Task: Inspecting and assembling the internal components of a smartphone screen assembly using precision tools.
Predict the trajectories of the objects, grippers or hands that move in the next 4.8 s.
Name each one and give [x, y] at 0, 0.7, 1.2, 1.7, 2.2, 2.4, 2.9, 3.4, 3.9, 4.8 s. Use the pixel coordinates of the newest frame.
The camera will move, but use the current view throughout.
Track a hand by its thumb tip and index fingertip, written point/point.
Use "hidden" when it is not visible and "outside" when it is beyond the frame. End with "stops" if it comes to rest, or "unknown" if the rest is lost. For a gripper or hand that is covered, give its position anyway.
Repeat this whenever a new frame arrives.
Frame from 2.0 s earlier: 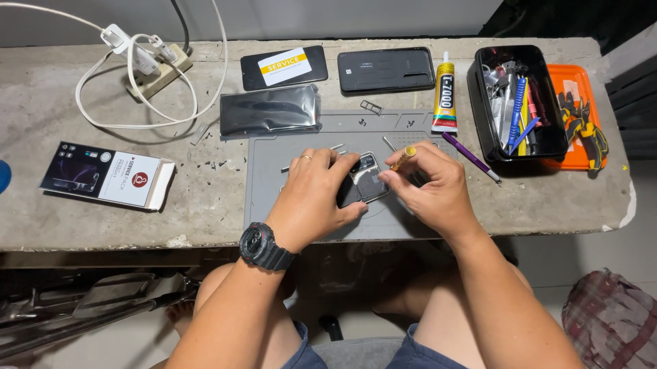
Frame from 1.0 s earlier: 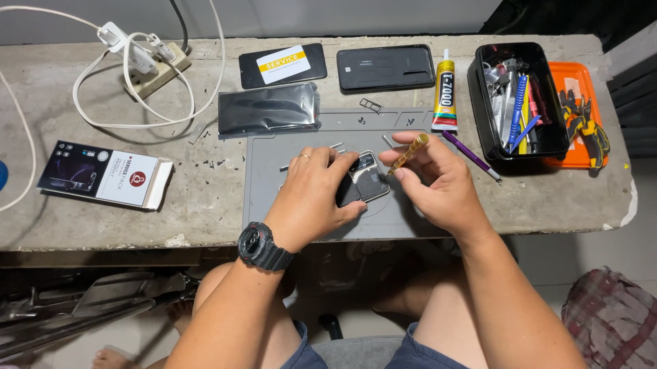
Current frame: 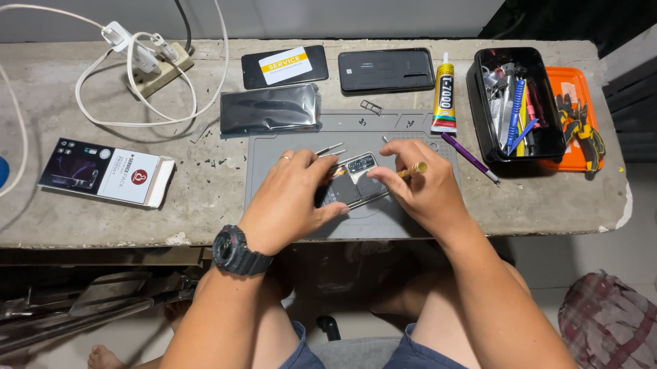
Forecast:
smartphone with exposed internals: [339, 189] [336, 188] [339, 187] [336, 186] [331, 184] [329, 163] [326, 146] [317, 151] [304, 141] [330, 160]
gold precision screwdriver: [409, 171] [405, 163] [410, 159] [436, 152] [441, 168] [437, 164] [440, 170] [444, 177] [449, 186] [449, 186]
flat metal tweezers: [318, 155] [302, 135] stops
left hand: [339, 209]/[334, 161] [343, 182]/[322, 143] [344, 214]/[330, 164] [340, 216]/[324, 163] [331, 187]/[321, 167] [324, 170]/[323, 161] [316, 155]/[316, 162] [304, 161]/[309, 162] [298, 154]/[290, 144] [325, 159]/[314, 153]
right hand: [372, 167]/[384, 153] [378, 174]/[387, 148] [391, 175]/[387, 151] [431, 170]/[429, 151] [442, 180]/[442, 159] [428, 168]/[428, 149] [414, 124]/[394, 110] [383, 139]/[379, 132] [367, 152]/[372, 151] [390, 135]/[389, 119]

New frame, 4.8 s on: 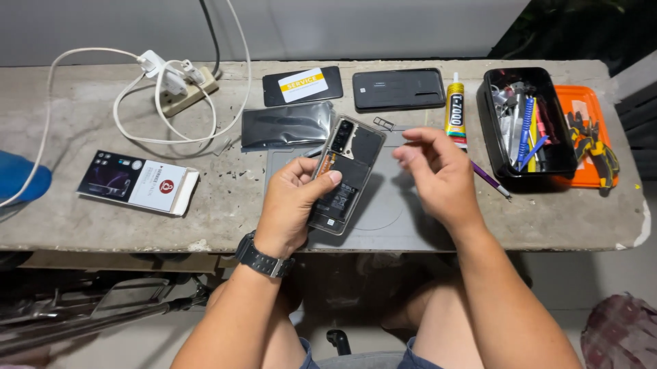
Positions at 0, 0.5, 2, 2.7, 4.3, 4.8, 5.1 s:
smartphone with exposed internals: [346, 174] [356, 185] [343, 174] [368, 160] [370, 135] [374, 157] [375, 163]
left hand: [342, 173]/[331, 167] [353, 182]/[343, 176] [335, 165]/[330, 165] [364, 154]/[357, 155] [359, 145]/[361, 142] [360, 155]/[357, 152] [368, 158]/[362, 151]
right hand: [404, 151]/[403, 136] [398, 163]/[396, 140] [416, 169]/[403, 162] [437, 224]/[425, 222] [335, 148]/[332, 149] [399, 153]/[401, 135] [397, 159]/[400, 140]

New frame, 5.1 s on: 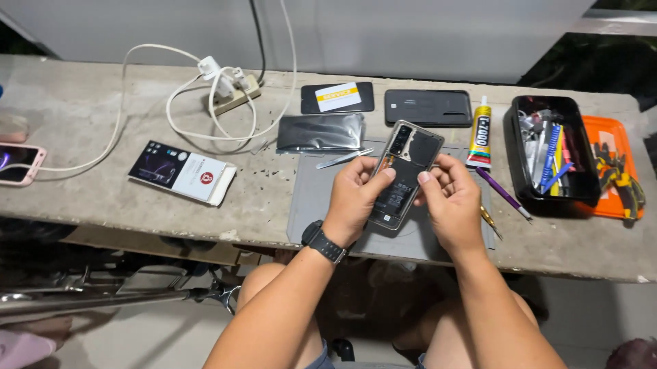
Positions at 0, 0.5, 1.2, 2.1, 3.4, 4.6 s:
smartphone with exposed internals: [402, 175] [400, 176] [395, 176] [393, 176] [358, 171] [366, 185]
left hand: [396, 170]/[391, 163] [371, 156]/[384, 169] [364, 159]/[377, 169] [364, 157]/[378, 164] [339, 183]/[349, 147] [342, 177]/[365, 159]
right hand: [424, 173]/[427, 156] [430, 176]/[426, 159] [426, 174]/[420, 161] [420, 176]/[416, 163] [435, 174]/[426, 160] [448, 184]/[415, 177]

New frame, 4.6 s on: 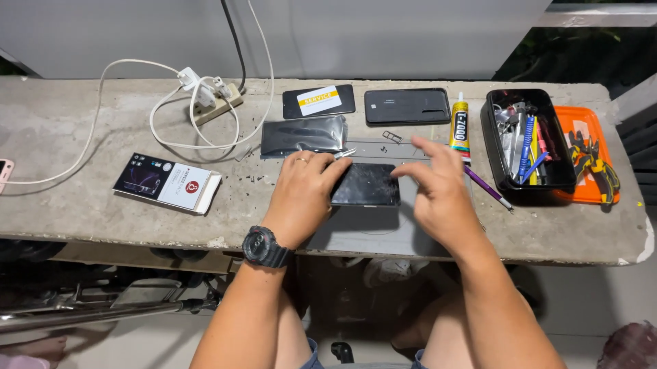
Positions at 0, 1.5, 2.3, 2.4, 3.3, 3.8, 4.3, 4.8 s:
smartphone with exposed internals: [351, 184] [375, 200] [342, 160] [340, 157] [308, 146] [308, 147] [324, 156] [332, 152]
left hand: [327, 178]/[348, 160] [383, 223]/[383, 219] [350, 188]/[338, 158] [349, 185]/[338, 154] [313, 169]/[299, 141] [313, 170]/[300, 142] [331, 176]/[320, 146] [339, 174]/[330, 144]
right hand: [430, 179]/[398, 174] [413, 175]/[413, 161] [473, 150]/[466, 144] [484, 147]/[479, 141] [419, 170]/[410, 166] [410, 189]/[389, 185] [382, 202]/[370, 199] [414, 195]/[404, 192]

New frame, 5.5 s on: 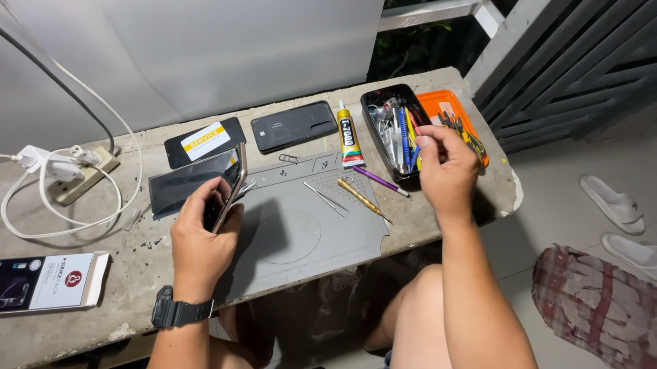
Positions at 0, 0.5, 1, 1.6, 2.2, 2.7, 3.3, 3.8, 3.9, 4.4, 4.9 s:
smartphone with exposed internals: [227, 189] [198, 191] [190, 205] [159, 230] [198, 238] [250, 237] [282, 228] [283, 227] [281, 228] [278, 229] [274, 218]
flat metal tweezers: [244, 189] [244, 189] [244, 189] [245, 212] [289, 155] [325, 165] [343, 170] [339, 174] stops
left hand: [242, 207]/[221, 181] [214, 207]/[192, 181] [199, 224]/[176, 201] [190, 249]/[184, 234] [160, 236]/[220, 225] [216, 218]/[273, 220] [261, 207]/[308, 221] [266, 208]/[308, 227] [266, 209]/[306, 228] [266, 213]/[301, 229] [281, 221]/[293, 219]
right hand: [423, 139]/[416, 132] [397, 145]/[385, 141] [272, 207]/[257, 201] [258, 211]/[253, 209] [288, 172]/[277, 166] [307, 174]/[307, 162] [324, 177]/[329, 166] [316, 179]/[323, 170] [315, 180]/[322, 171] [312, 180]/[319, 171] [318, 178]/[323, 171]

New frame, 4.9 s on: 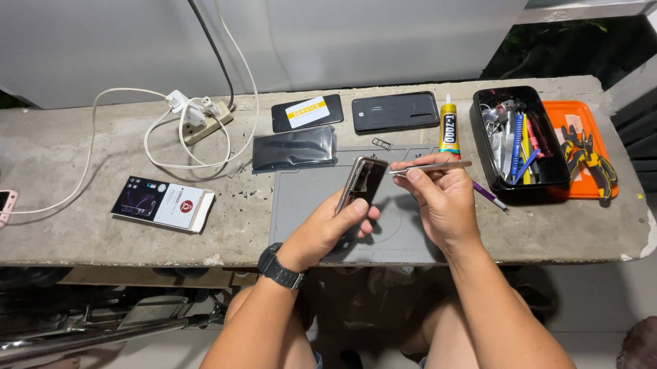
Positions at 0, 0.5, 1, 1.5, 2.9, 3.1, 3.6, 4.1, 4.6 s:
smartphone with exposed internals: [358, 197] [338, 184] [347, 197] [348, 200] [300, 168] [302, 167] [315, 163] [333, 163] [341, 162]
flat metal tweezers: [430, 167] [387, 186] [392, 195] [392, 195] [371, 186] [383, 175] [428, 165] [473, 169] [472, 182]
left hand: [367, 201]/[374, 203] [329, 203]/[331, 159] [334, 212]/[348, 173] [328, 204]/[350, 175] [255, 152]/[317, 139] [259, 150]/[320, 138] [272, 143]/[336, 139] [291, 139]/[357, 141] [302, 139]/[363, 144]
right hand: [409, 168]/[415, 163] [386, 196]/[390, 187] [412, 180]/[391, 165] [415, 186]/[384, 174] [383, 195]/[374, 182] [392, 185]/[383, 170] [425, 172]/[427, 157] [467, 175]/[477, 160] [466, 187]/[465, 175]

